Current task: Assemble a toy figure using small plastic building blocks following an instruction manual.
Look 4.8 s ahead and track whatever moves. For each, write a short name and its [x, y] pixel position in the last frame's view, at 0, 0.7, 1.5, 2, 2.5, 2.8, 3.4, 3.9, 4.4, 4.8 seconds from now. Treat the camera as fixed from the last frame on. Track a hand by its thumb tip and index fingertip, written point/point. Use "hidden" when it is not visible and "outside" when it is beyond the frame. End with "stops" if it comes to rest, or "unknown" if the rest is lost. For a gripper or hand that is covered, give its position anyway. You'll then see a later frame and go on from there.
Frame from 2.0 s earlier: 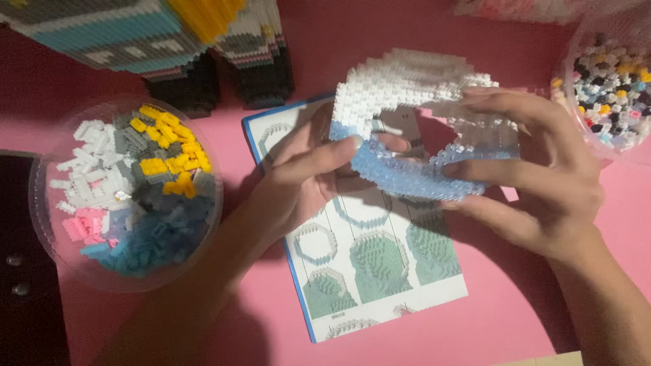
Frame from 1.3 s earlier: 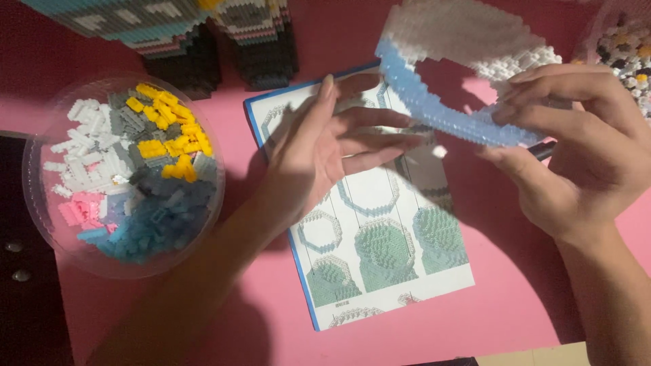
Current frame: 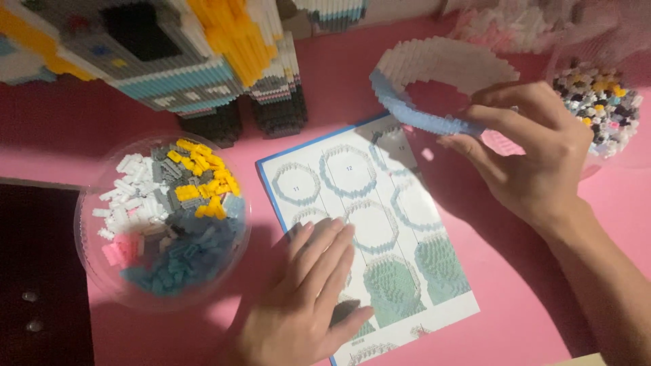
white and blue block ring: [444, 87] [428, 89] [425, 97] stops
small black mallet: [515, 175] [515, 175] [515, 175] [522, 225] [350, 245] [349, 231] [378, 234] stops
translucent blue brick: hidden hidden hidden hidden hidden hidden hidden [233, 204] [420, 267] [418, 271]
left hand: [373, 313]/[355, 243] [374, 330]/[377, 242] [373, 346]/[382, 251] [363, 328]/[377, 283] [363, 326]/[361, 331] [374, 330]/[342, 334] [356, 365]/[404, 328] outside/[401, 322] [371, 343]/[385, 303] [371, 327]/[368, 331]
right hand: [448, 136]/[466, 114] [430, 150]/[450, 123] [502, 134]/[522, 126] [536, 264]/[550, 262] [389, 264]/[380, 235] [362, 243]/[363, 216] [231, 247]/[229, 229] [209, 225]/[193, 211] [435, 306]/[415, 271] [405, 289]/[406, 264]

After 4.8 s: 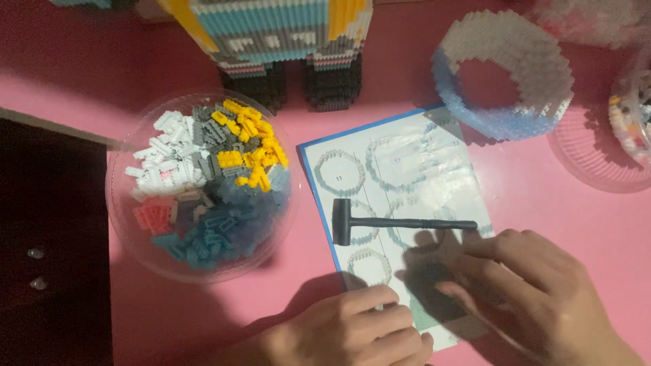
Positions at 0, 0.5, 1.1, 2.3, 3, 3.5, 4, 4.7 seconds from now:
translucent blue brick: hidden hidden hidden hidden hidden [226, 234] outside hidden
left hand: [420, 336]/[418, 341] [320, 320]/[323, 318] [264, 210]/[261, 189] [238, 198]/[231, 189] [249, 190]/[242, 202] [229, 258]/[215, 244] outside [408, 347]/[416, 337]
right hand: [451, 297]/[457, 272] [449, 328]/[473, 340] [508, 353]/[505, 358] unknown

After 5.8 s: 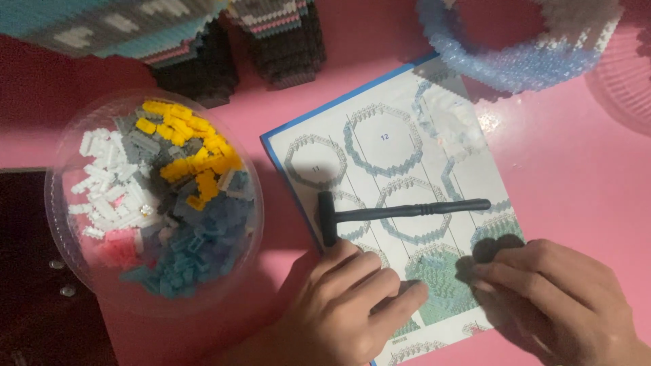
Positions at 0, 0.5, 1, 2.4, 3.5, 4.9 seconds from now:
translucent blue brick: hidden [452, 286] [431, 297] [424, 285] [439, 290] [437, 263]
left hand: [411, 295]/[418, 290] [412, 304]/[422, 275] [400, 300]/[416, 278] [399, 300]/[417, 275] [422, 308]/[425, 268] [421, 281]/[417, 242]
right hand: [474, 295]/[485, 274] [455, 292]/[466, 272] [445, 315]/[437, 296] [435, 302]/[429, 284] [450, 305]/[460, 293] [446, 284]/[448, 264]

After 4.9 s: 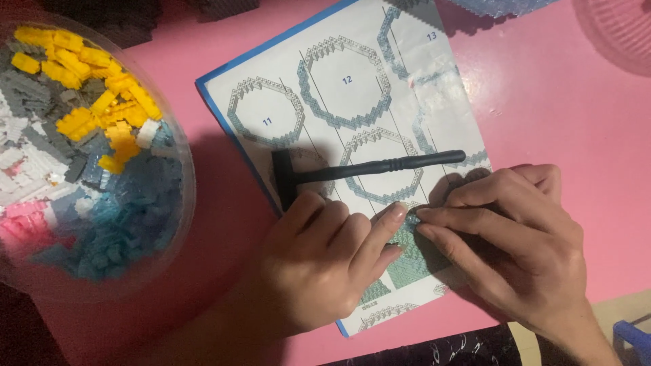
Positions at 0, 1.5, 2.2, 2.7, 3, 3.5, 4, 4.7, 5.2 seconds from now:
translucent blue brick: [410, 217] [414, 230] [414, 234] [415, 234] [413, 235] [406, 231] stops
translucent blue brick: [414, 221] [415, 241] [417, 247] [419, 245] [415, 246] [409, 243] [409, 243] [410, 244] hidden
right hand: [423, 243]/[425, 221] [429, 280]/[429, 217] [433, 296]/[435, 234] [429, 284]/[419, 233] [427, 283]/[421, 236] [419, 284]/[418, 235] [419, 284]/[416, 236] [418, 281]/[416, 236] [418, 279]/[405, 233]

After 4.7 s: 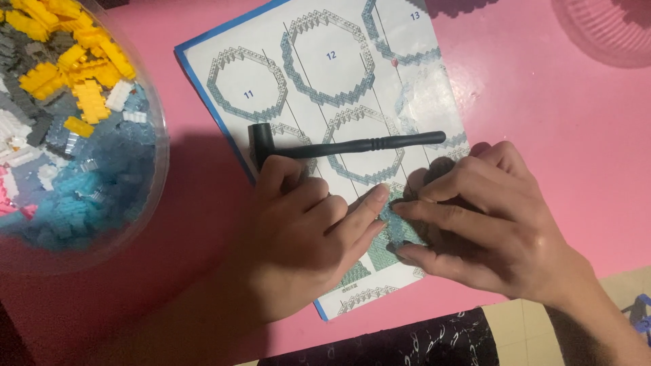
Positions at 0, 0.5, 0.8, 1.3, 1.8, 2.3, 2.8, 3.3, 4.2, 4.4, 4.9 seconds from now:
translucent blue brick: [392, 215] [390, 216] [389, 217] [387, 218] [397, 227] [400, 266] [398, 284] [406, 275] [397, 269] stops
translucent blue brick: [397, 237] hidden hidden hidden [410, 227] [424, 266] [439, 290] [436, 285] [429, 273] stops
translucent blue brick: [395, 226] hidden hidden hidden [404, 226] [412, 265] [419, 286] [422, 281] [414, 277] [415, 276] [410, 270]
left hand: [379, 223]/[383, 188] [370, 217]/[384, 187] [365, 219]/[379, 192] [373, 226]/[382, 190] [380, 232]/[384, 209] [396, 285]/[391, 265] [409, 317]/[413, 290] [405, 309]/[376, 282] [389, 286]/[393, 265] [390, 286]/[393, 267] [390, 289]/[386, 272]
right hand: [402, 263]/[402, 218] [402, 262]/[390, 214] [405, 256]/[401, 217] [398, 255]/[397, 220] [419, 239]/[430, 224] [418, 281]/[427, 257] [428, 304]/[437, 291] [425, 295]/[441, 268] [450, 296]/[462, 287] [445, 292]/[462, 283] [410, 283]/[419, 257]

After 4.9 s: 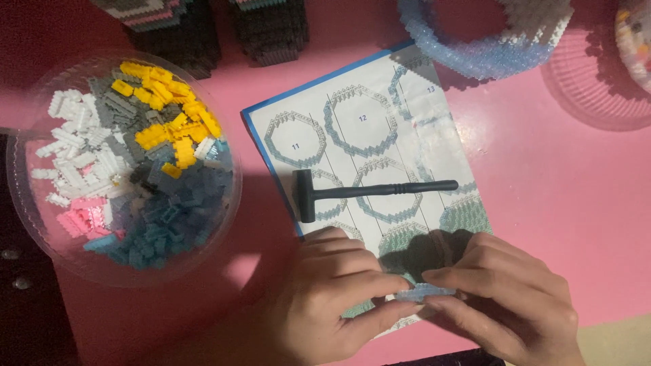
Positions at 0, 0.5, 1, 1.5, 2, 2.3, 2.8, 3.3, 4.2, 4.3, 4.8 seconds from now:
translucent blue brick: [410, 293] [417, 289] [418, 290] [374, 274] [383, 276] [387, 285] [396, 279] [392, 258] [388, 251] stops
translucent blue brick: [439, 292] [437, 286] [440, 286] [414, 295] [411, 308] [413, 319] [409, 318] hidden hidden hidden [402, 286]
translucent blue brick: [424, 292] [426, 286] [429, 287] [418, 292] [407, 298] [400, 302] hidden hidden [394, 260] [397, 262] hidden
translucent blue brick: hidden hidden hidden hidden hidden [198, 162] [224, 155] [298, 195] [409, 257] [411, 259] [410, 242]
left hand: [409, 306]/[406, 290] [411, 298]/[410, 278] [421, 340]/[395, 331] [387, 299]/[398, 287] [389, 306]/[404, 290] [394, 319]/[410, 297] [398, 314]/[411, 302] [396, 287]/[410, 272] [403, 290]/[412, 278] [402, 289]/[412, 277] [397, 278]/[407, 272]
right hand: [425, 307]/[431, 283] [426, 302]/[436, 276] [437, 297]/[448, 277] [519, 273]/[492, 225] [223, 178]/[199, 155] [223, 175]/[215, 153] [280, 186]/[258, 153] [492, 266]/[466, 268] [422, 277]/[415, 265] [423, 273]/[415, 264] [424, 239]/[412, 234]

